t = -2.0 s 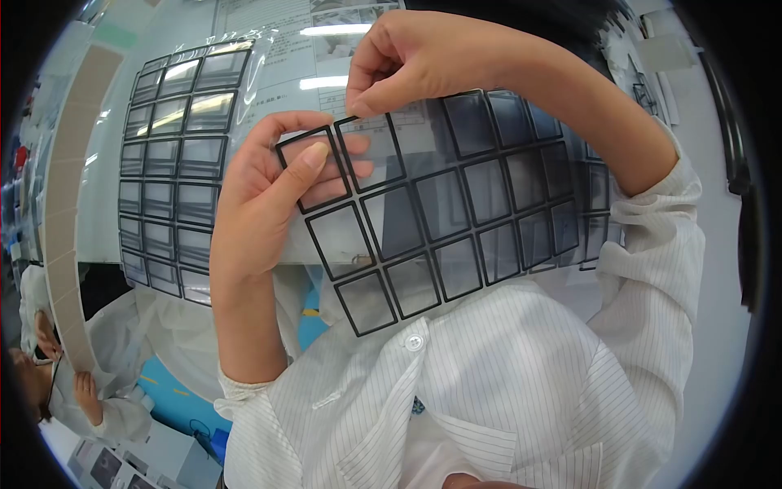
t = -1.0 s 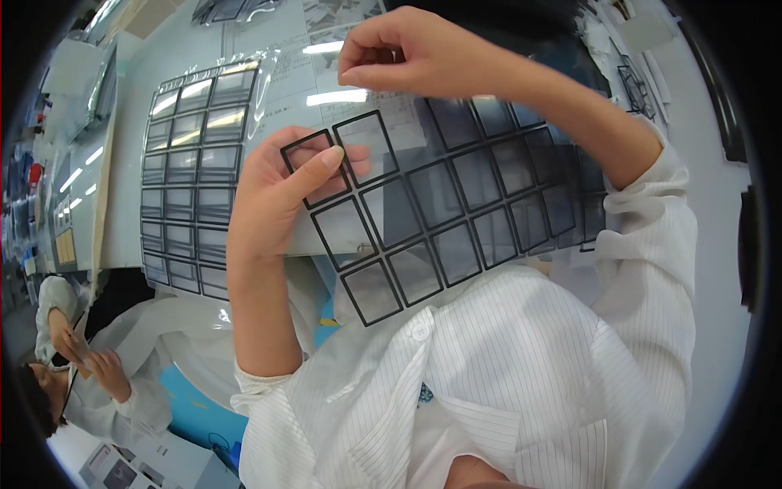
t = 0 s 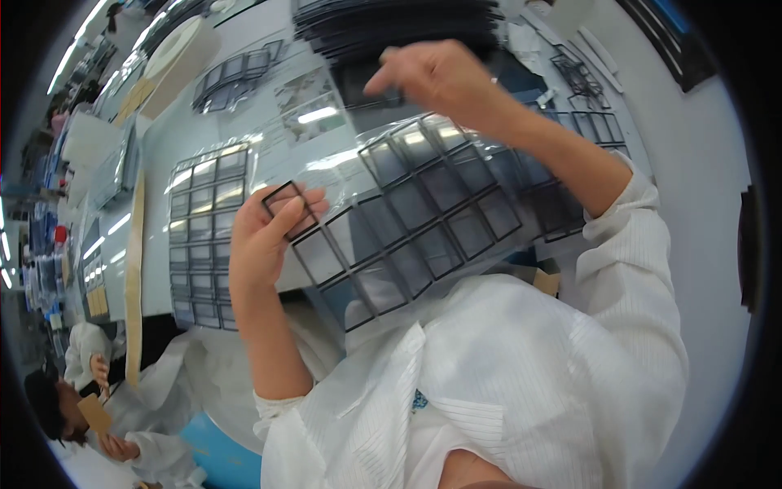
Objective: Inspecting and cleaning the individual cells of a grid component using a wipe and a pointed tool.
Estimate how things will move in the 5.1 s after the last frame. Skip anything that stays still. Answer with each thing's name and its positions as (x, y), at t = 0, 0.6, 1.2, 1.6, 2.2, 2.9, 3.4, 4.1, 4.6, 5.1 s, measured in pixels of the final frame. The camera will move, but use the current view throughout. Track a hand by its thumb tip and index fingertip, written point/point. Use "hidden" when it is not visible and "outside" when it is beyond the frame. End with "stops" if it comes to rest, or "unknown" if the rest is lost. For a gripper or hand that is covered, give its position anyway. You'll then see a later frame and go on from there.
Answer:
clear film sheet with black rectangular frames: (393, 220) (389, 219) (392, 217) (392, 220) (397, 215) (392, 225) (418, 217) (390, 217) (403, 209) (400, 199)
left hand: (296, 201)/(299, 186) (262, 197)/(278, 197) (247, 201)/(273, 199) (227, 233)/(244, 224) (300, 292)/(324, 310) (280, 304)/(302, 328) (263, 315)/(280, 340) (262, 301)/(280, 318) (283, 288)/(309, 312) (279, 268)/(302, 296)
right hand: (389, 69)/(386, 86) (475, 76)/(485, 83) (437, 86)/(439, 102) (451, 119)/(461, 123) (467, 109)/(485, 126) (477, 109)/(496, 136) (467, 115)/(500, 156) (471, 98)/(502, 132) (482, 90)/(507, 121) (486, 86)/(504, 115)

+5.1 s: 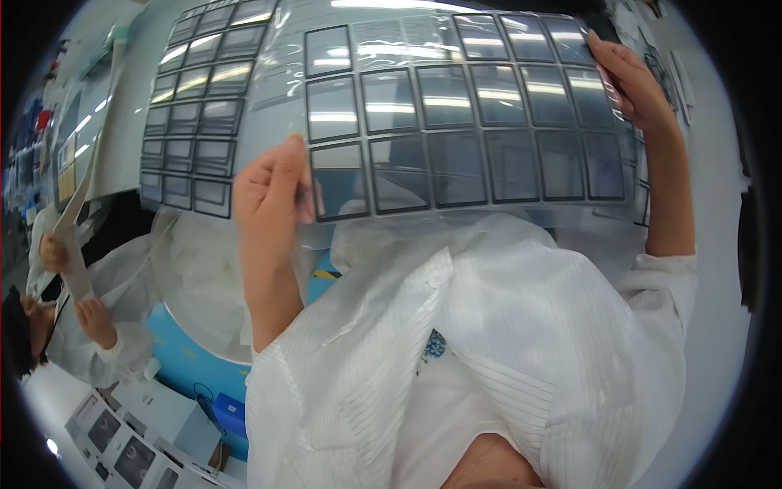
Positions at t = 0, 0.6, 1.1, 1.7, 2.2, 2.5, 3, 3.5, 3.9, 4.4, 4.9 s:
clear film sheet with black rectangular frames: (472, 98) (459, 98) (459, 98) (479, 86) (583, 110) (566, 118) (563, 120) (565, 121) (564, 121) (554, 119) (556, 121)
left hand: (288, 138)/(309, 181) (267, 137)/(282, 182) (305, 159)/(312, 195) (316, 176)/(329, 194) (474, 188)/(454, 208) (454, 188)/(435, 211) (453, 197)/(435, 222) (441, 195)/(429, 218) (438, 195)/(430, 217) (433, 196)/(424, 212) (444, 152)/(445, 171)
right hand: (593, 39)/(598, 74) (579, 31)/(596, 83) (577, 34)/(590, 74) (605, 29)/(611, 63) (660, 83)/(660, 104) (648, 92)/(651, 118) (640, 95)/(646, 123) (642, 99)/(644, 129) (641, 98)/(643, 127) (624, 99)/(632, 127) (614, 101)/(629, 122)

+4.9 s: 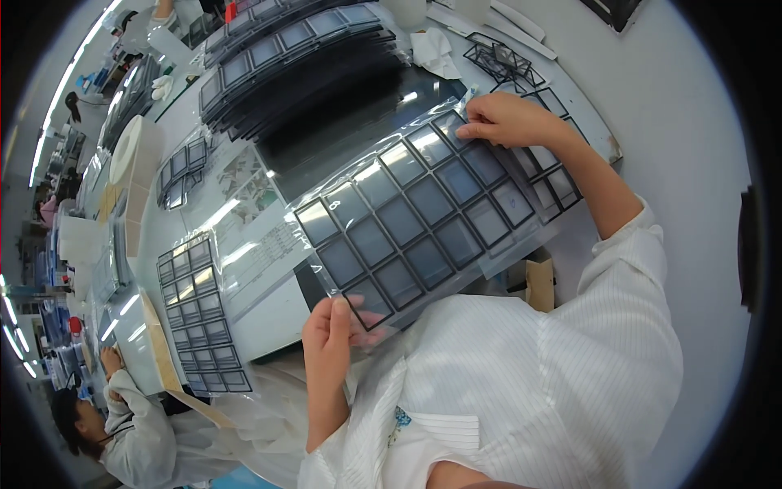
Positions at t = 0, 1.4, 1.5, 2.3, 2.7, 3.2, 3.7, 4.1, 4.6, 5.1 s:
clear film sheet with black rectangular frames: (413, 209) (412, 205) (409, 206) (348, 281) (349, 282) (352, 279) (356, 277) (344, 290) stops
left hand: (342, 300)/(359, 306) (347, 287)/(347, 288) (343, 292)/(342, 294) (282, 353)/(299, 353) (279, 353)/(300, 352) (270, 349)/(293, 341) (273, 346)/(295, 336) (276, 348)/(295, 334) (289, 351)/(298, 340) (288, 351)/(297, 340)
right hand: (459, 133)/(488, 132) (435, 103)/(450, 97) (429, 103)/(446, 97) (367, 178)/(382, 166) (370, 174)/(382, 164) (266, 253)/(254, 247) (242, 278)/(243, 265) (230, 282)/(234, 272) (228, 280)/(228, 274) (227, 272)/(230, 268)

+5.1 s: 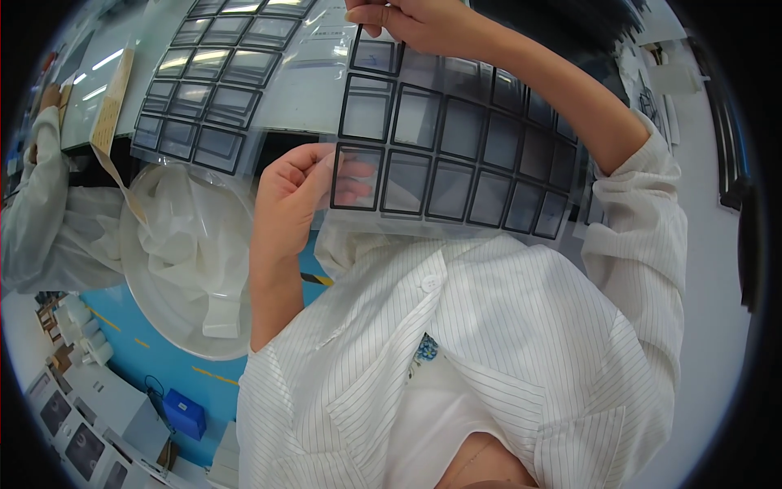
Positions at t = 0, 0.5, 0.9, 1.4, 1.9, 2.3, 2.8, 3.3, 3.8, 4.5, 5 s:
clear film sheet with black rectangular frames: (483, 138) (477, 140) (474, 144) (445, 141) (455, 139) (454, 146) (448, 158) (451, 165) (443, 151) (442, 136) (451, 132)
small metal blade with white grip: hidden hidden hidden (630, 121) (620, 102) (453, 108) (338, 141) (314, 146) (389, 138) (459, 158) (523, 179)
left hand: (330, 153)/(348, 150) (323, 151)/(349, 150) (324, 149)/(345, 153) (314, 160)/(330, 161) (344, 169)/(358, 170) (339, 164)/(355, 167) (343, 163)/(356, 166) (340, 163)/(345, 172) (342, 160)/(346, 176) (338, 162)/(354, 167) (328, 159)/(342, 163)
right hand: (355, 10)/(362, 9) (342, 25)/(351, 22) (335, 42)/(341, 32) (621, 80)/(624, 74) (624, 106)/(626, 105) (468, 121)/(451, 101) (356, 146)/(342, 137) (348, 141)/(353, 136) (380, 146)/(379, 139) (443, 163)/(437, 156) (512, 184)/(509, 177)

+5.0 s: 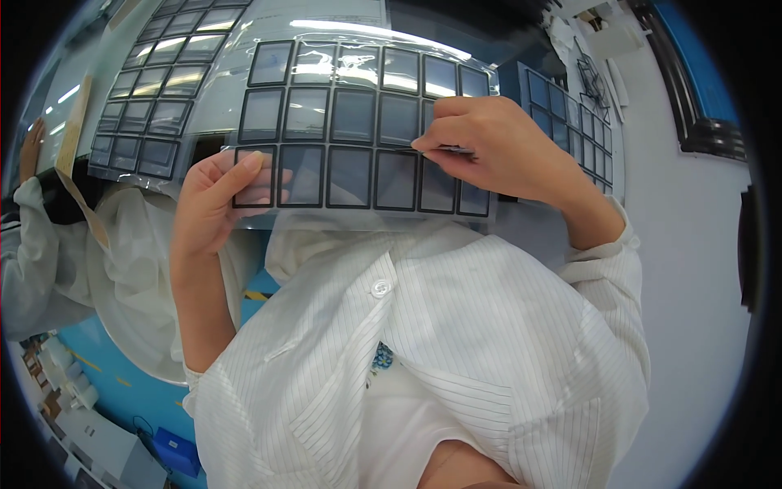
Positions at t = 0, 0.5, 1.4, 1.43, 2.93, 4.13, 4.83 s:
clear film sheet with black rectangular frames: (376, 120) (363, 118) (459, 89) (459, 89) (366, 137) (344, 158) (348, 166)
small metal blade with white grip: (450, 149) (522, 175) (561, 109) (575, 89) (460, 222) hidden hidden
clear strip of six black frames: hidden hidden (469, 43) (478, 18) hidden hidden hidden
left hand: (252, 157)/(268, 161) (240, 154)/(253, 160) outside outside (246, 143)/(233, 95) (255, 158)/(253, 104) (256, 154)/(254, 105)
right hand: (436, 153)/(431, 147) (510, 174)/(510, 170) (534, 147)/(525, 123) (550, 111)/(541, 92) (458, 213)/(439, 175) (279, 138)/(257, 130) (273, 140)/(276, 134)

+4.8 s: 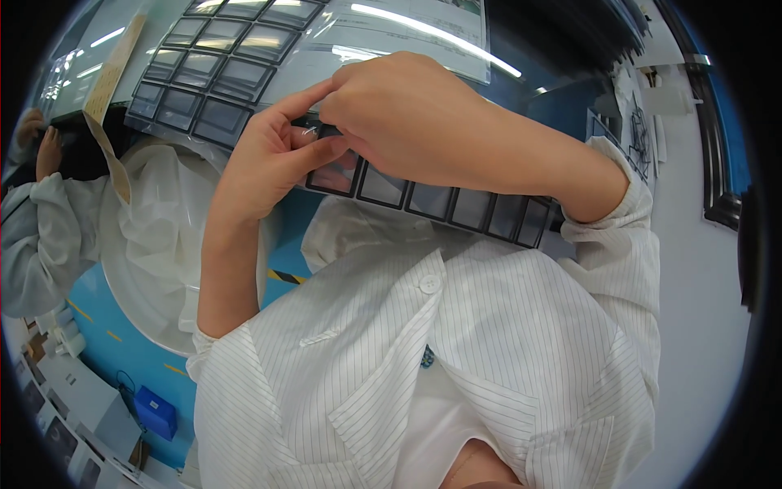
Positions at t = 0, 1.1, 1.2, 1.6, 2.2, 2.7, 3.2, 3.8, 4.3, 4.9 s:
clear film sheet with black rectangular frames: (434, 177) (456, 162) (458, 161) (464, 137) (464, 137) (464, 137) (464, 137) (464, 137) (464, 137) (465, 122)
small metal blade with white grip: hidden (520, 186) (535, 194) (581, 210) (532, 233) (557, 144) (564, 178) (566, 96) (611, 91) (511, 182)
clear strip of six black frames: hidden hidden hidden (431, 203) (463, 240) (481, 152) (566, 272) (595, 59) (553, 55) (457, 124)
left hand: (344, 142)/(343, 88) (343, 142)/(338, 83) (341, 141)/(337, 82) (337, 143)/(332, 81) (258, 162)/(304, 49) (383, 86)/(380, 71) (709, 275)/(697, 184) unknown
right hand: (366, 133)/(371, 128) (526, 189)/(513, 178) (539, 196)/(528, 187) (601, 210)/(598, 203) (509, 279)/(488, 235) (533, 162)/(536, 126) (545, 270)/(495, 167) (537, 174)/(510, 48) (576, 120)/(575, 124) (514, 208)/(521, 131)

